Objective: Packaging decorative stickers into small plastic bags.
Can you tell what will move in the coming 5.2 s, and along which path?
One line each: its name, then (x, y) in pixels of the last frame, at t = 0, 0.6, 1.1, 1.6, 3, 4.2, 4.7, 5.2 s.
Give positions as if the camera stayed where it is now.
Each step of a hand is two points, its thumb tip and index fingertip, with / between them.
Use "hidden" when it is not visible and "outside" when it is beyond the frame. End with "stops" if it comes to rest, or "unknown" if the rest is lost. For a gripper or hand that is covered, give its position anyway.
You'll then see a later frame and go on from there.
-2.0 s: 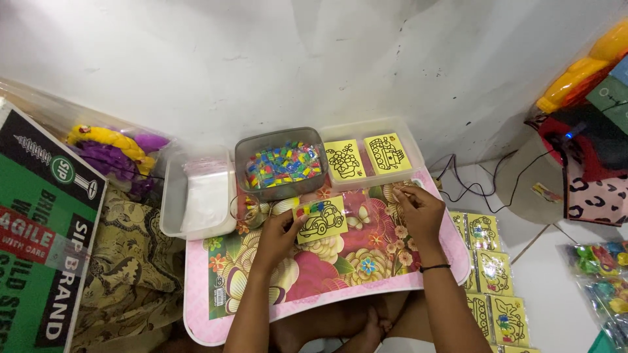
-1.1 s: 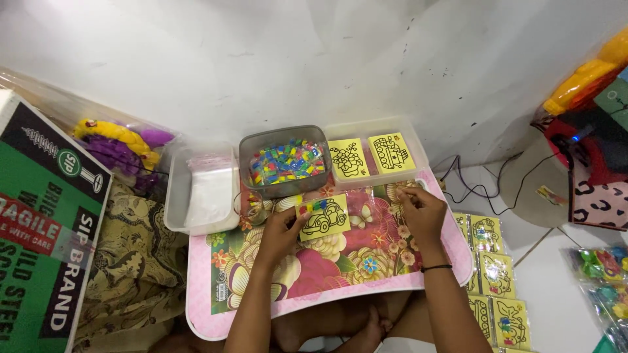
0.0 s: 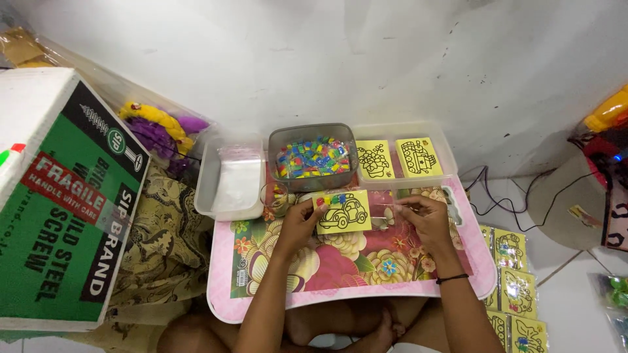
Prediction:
left hand: (325, 205)/(331, 206) (323, 205)/(330, 205) (327, 208)/(333, 215) (336, 222)/(329, 231) (332, 216)/(334, 221) (331, 216)/(333, 219) stops
right hand: (399, 209)/(397, 201) (398, 207)/(397, 200) (368, 212)/(366, 209) (368, 212)/(364, 210) (363, 214)/(355, 215) (364, 208)/(349, 205) (366, 208)/(353, 211) (364, 211)/(351, 215)

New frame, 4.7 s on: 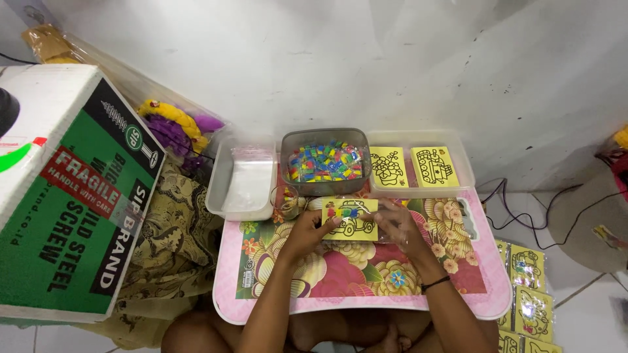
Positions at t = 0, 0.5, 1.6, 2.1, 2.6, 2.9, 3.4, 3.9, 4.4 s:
yellow car sticker card with colored packets in a clear bag: (350, 219) (350, 218) (347, 216) (336, 209) (356, 213) (347, 228) (348, 231) (346, 226) (346, 225)
left hand: (340, 220)/(341, 224) (339, 220)/(342, 221) (337, 219)/(340, 220) (329, 220)/(334, 228) (335, 226)/(344, 234) (324, 210)/(329, 207) (329, 212)/(331, 215) (325, 208)/(328, 211) (327, 209)/(329, 210)
right hand: (375, 215)/(362, 218) (374, 218)/(360, 221) (415, 205)/(392, 212) (408, 201)/(396, 208) (381, 203)/(378, 199) (364, 210)/(364, 212) (364, 213)/(362, 213) (363, 228)/(358, 203) (356, 227)/(357, 202)

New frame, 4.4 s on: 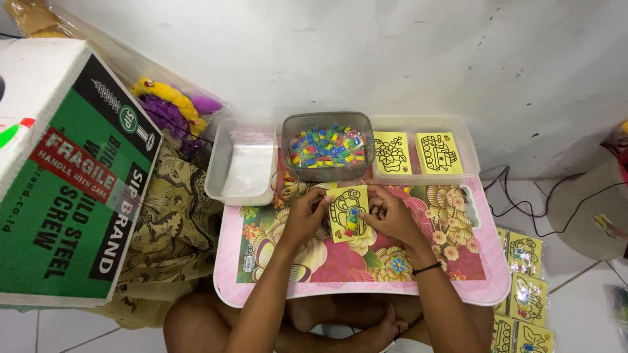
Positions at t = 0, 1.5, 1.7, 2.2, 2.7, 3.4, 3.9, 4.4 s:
right hand: (360, 216)/(362, 192) (369, 207)/(373, 184) (368, 209)/(367, 182) (369, 208)/(370, 194) (377, 199)/(374, 198) (375, 200)/(372, 196) (367, 216)/(367, 178) (357, 211)/(366, 177)

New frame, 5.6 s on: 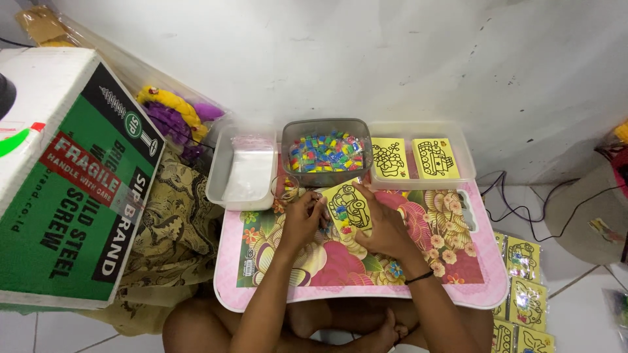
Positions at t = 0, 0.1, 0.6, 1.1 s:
right hand: (358, 232)/(356, 183) (358, 232)/(356, 183) (366, 216)/(374, 176) (362, 213)/(373, 176)

